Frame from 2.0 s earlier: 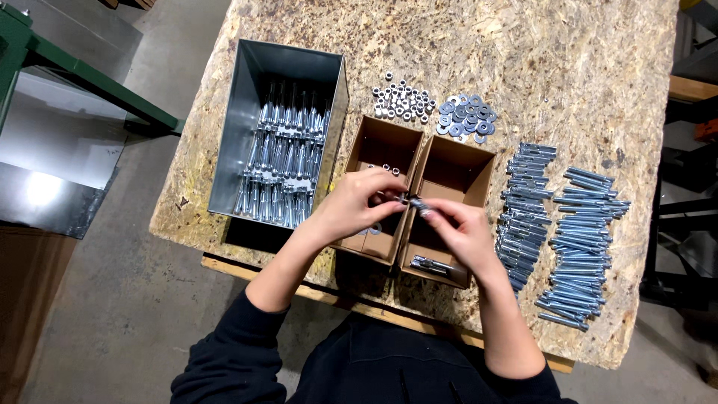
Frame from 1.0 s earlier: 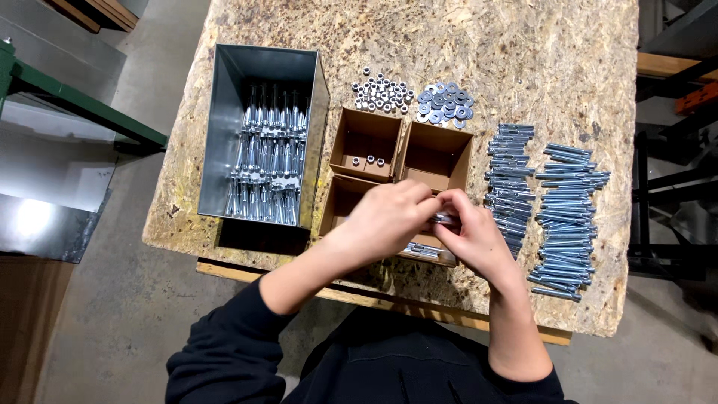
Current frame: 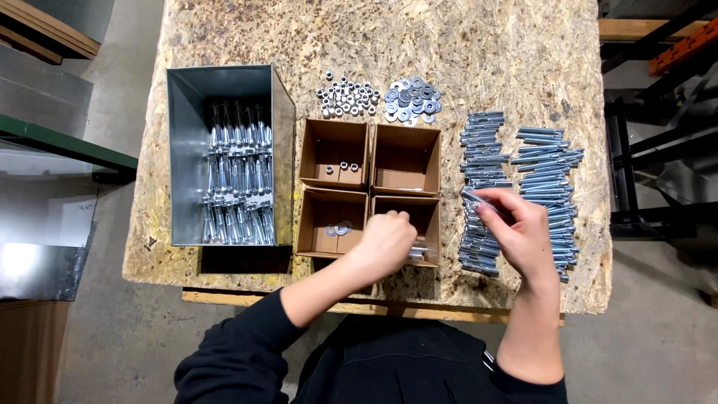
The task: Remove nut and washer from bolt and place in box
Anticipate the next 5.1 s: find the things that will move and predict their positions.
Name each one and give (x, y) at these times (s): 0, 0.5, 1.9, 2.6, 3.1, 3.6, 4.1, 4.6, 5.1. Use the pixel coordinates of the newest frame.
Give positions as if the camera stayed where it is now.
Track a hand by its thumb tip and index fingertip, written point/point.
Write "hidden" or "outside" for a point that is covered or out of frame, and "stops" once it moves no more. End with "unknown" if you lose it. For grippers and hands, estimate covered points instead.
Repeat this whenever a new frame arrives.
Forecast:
metal sleeve: (418, 249) (423, 244) (407, 237) (407, 237) (407, 237) hidden hidden hidden hidden
long steel bolt: (477, 200) (465, 181) (415, 159) (419, 186) (401, 182) (401, 182) (401, 182) hidden hidden
long steel bolt: hidden hidden hidden hidden hidden hidden hidden (285, 215) (362, 218)
small steel nut: hidden hidden hidden hidden hidden hidden hidden (266, 209) (297, 207)
flat steel washer: hidden hidden hidden hidden hidden hidden hidden (271, 210) (319, 209)
metal sleeve: hidden hidden hidden hidden hidden hidden hidden (289, 217) (364, 218)
left hand: (402, 240)/(402, 238) (404, 245)/(404, 244) (395, 164)/(396, 165) (404, 185)/(403, 185) (289, 132)/(301, 121) (240, 195)/(242, 190) (247, 216)/(240, 210) (282, 216)/(271, 204) (355, 210)/(349, 225)
right hand: (477, 208)/(473, 198) (464, 189)/(460, 180) (504, 140)/(506, 131) (492, 143)/(493, 136) (466, 151)/(468, 140) (352, 215)/(346, 203) (327, 224)/(321, 214) (302, 238)/(292, 197) (364, 224)/(358, 221)

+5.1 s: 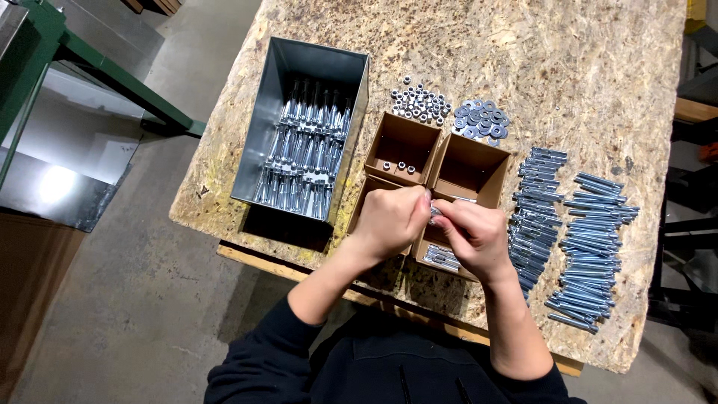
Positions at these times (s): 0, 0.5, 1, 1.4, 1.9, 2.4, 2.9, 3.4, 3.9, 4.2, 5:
long steel bolt: (434, 210) (439, 205) (444, 201) (444, 192) (446, 172) (506, 150) (559, 168) (567, 172) (558, 174) (556, 176) (501, 179)
small steel nut: (381, 185) (408, 190) (435, 196) (431, 189) (433, 160) hidden hidden hidden hidden hidden hidden
flat steel washer: (396, 191) (434, 202) (439, 197) (438, 189) (441, 167) (503, 145) (557, 162) (566, 166) (555, 169) (554, 171) (499, 174)
metal sleeve: (436, 211) (441, 208) (449, 203) (448, 193) (448, 172) (510, 150) (562, 168) (572, 173) (563, 176) (560, 177) (507, 179)
left hand: (431, 201)/(418, 214) (433, 195)/(420, 205) (434, 199)/(439, 184) (434, 190)/(438, 179) (439, 145)/(418, 165) (418, 131)/(405, 148) (478, 180)/(479, 177) (464, 188)/(460, 190) (459, 184)/(463, 184) (461, 149)/(475, 143) (447, 134)/(446, 127)
right hand: (435, 216)/(430, 212) (442, 207)/(434, 206) (447, 205)/(436, 205) (446, 190)/(433, 193) (450, 177)/(442, 174) (510, 150)/(499, 148) (567, 170)/(554, 169) (575, 175)/(562, 172) (567, 178)/(555, 174) (562, 179)/(550, 175) (503, 183)/(494, 179)

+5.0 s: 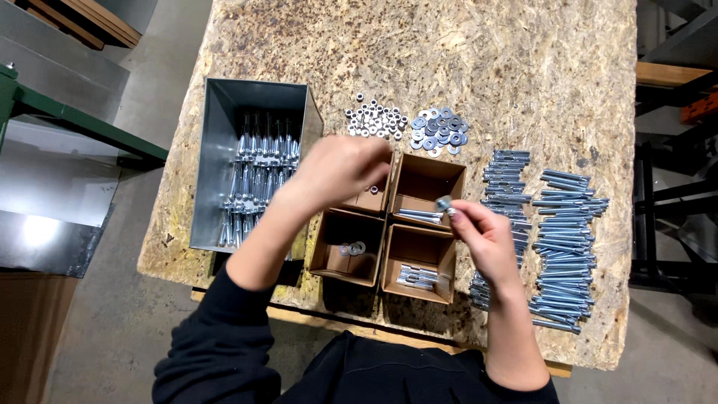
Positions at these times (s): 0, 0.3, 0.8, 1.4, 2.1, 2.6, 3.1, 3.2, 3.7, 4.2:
long steel bolt: (448, 209) (420, 216) (405, 220) (430, 219) (439, 227) (495, 210) (478, 215) (474, 211) (464, 233) (438, 199)
flat steel washer: (444, 204) (414, 213) (367, 221) hidden hidden (356, 263) stops
metal sleeve: (451, 211) (424, 218) (410, 220) (431, 219) (433, 225) (430, 266) (431, 267) (431, 267) (420, 262) (420, 262)
left hand: (385, 170)/(385, 162) (415, 219)/(418, 206) (373, 234)/(374, 210) (359, 264)/(355, 250) (418, 235)/(423, 231) (412, 258)/(413, 263) (414, 263)/(413, 264) (414, 261)/(413, 263) (434, 225)/(438, 221) (410, 194)/(416, 196)
right hand: (450, 213)/(440, 209) (424, 216)/(414, 217) (417, 229)/(406, 223) (436, 225)/(426, 213) (441, 220)/(421, 217) (506, 207)/(491, 209) (487, 213)/(475, 212) (481, 220)/(474, 206) (451, 234)/(449, 201) (495, 209)/(494, 186)

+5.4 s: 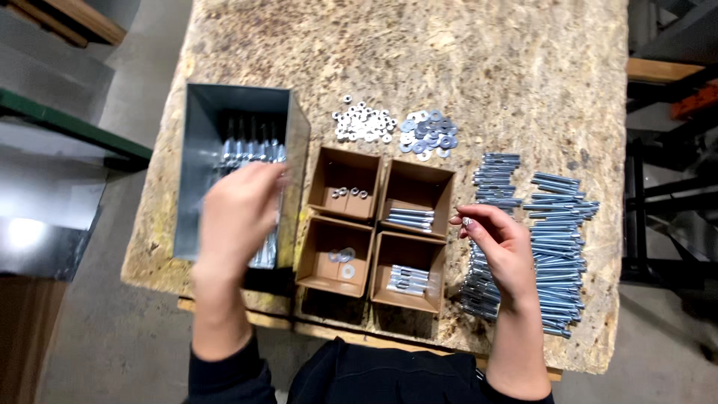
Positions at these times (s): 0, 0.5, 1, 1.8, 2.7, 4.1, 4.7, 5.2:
long steel bolt: hidden hidden hidden (370, 245) (375, 248) (376, 241) (420, 221) (420, 221)
small steel nut: hidden hidden hidden (358, 236) (360, 243) (363, 237) (359, 214) (357, 202)
flat steel washer: hidden hidden hidden (378, 221) (378, 228) (379, 227) (419, 210) (418, 211)
metal sleeve: hidden hidden hidden (361, 264) (370, 262) (372, 252) (417, 227) (420, 227)
left hand: (281, 182)/(290, 170) (245, 223)/(241, 215) (255, 219)/(257, 212) (367, 249)/(358, 230) (355, 238)/(358, 240) (359, 231)/(358, 228) (351, 196)/(349, 193) (359, 177)/(355, 169)
right hand: (467, 222)/(460, 208) (341, 275)/(330, 267) (341, 274)/(330, 265) (377, 250)/(367, 233) (381, 252)/(375, 247) (383, 245)/(375, 239) (425, 223)/(417, 218) (425, 224)/(418, 219)

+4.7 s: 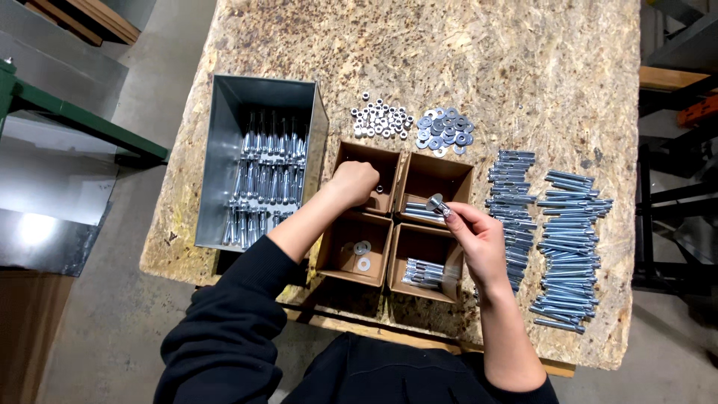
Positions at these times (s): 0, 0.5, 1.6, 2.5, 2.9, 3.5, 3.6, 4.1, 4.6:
long steel bolt: (442, 209) (443, 209) (427, 226) (454, 246) (516, 243) (497, 249) (487, 250) (472, 234) (442, 207)
flat steel washer: (435, 203) (434, 205) hidden hidden (375, 245) stops
metal sleeve: (444, 211) (445, 212) (429, 223) (427, 238) (438, 266) (426, 260) stops
left hand: (367, 189)/(365, 187) (378, 169)/(374, 162) (365, 250)/(371, 242) (409, 238)/(408, 237) (418, 255)/(422, 253) (428, 249)/(430, 249) (432, 235)/(437, 236) (430, 226)/(438, 225) (433, 188)/(433, 190)
right hand: (447, 211)/(439, 206) (447, 212)/(439, 207) (438, 231)/(430, 227) (471, 238)/(454, 239) (524, 237)/(513, 241) (505, 253)/(496, 244) (498, 256)/(487, 243) (480, 247)/(478, 219) (513, 222)/(509, 208)

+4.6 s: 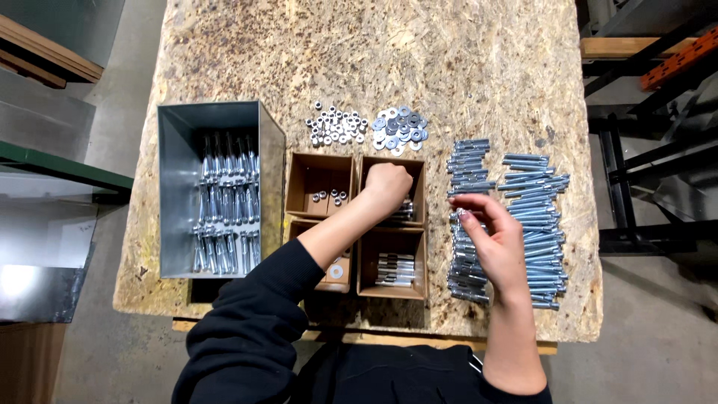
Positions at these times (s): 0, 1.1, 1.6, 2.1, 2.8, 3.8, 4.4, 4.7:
long steel bolt: (407, 204) (384, 202) (384, 202) (384, 202) hidden hidden hidden hidden
bolt with sleeve, washer and nut: hidden hidden hidden (219, 229) (363, 239) (355, 234) (361, 224) (361, 223)
left hand: (397, 187)/(397, 189) (183, 188)/(186, 179) (230, 238)/(229, 228) (213, 225)/(209, 215) (357, 244)/(354, 233) (338, 222)/(340, 214) (350, 211)/(340, 213) (355, 206)/(345, 210)
right hand: (460, 213)/(454, 199) (397, 220)/(386, 213) (339, 261)/(328, 259) (344, 263)/(333, 258) (367, 244)/(359, 237) (363, 239)/(355, 235) (366, 228)/(357, 223) (364, 228)/(356, 224)

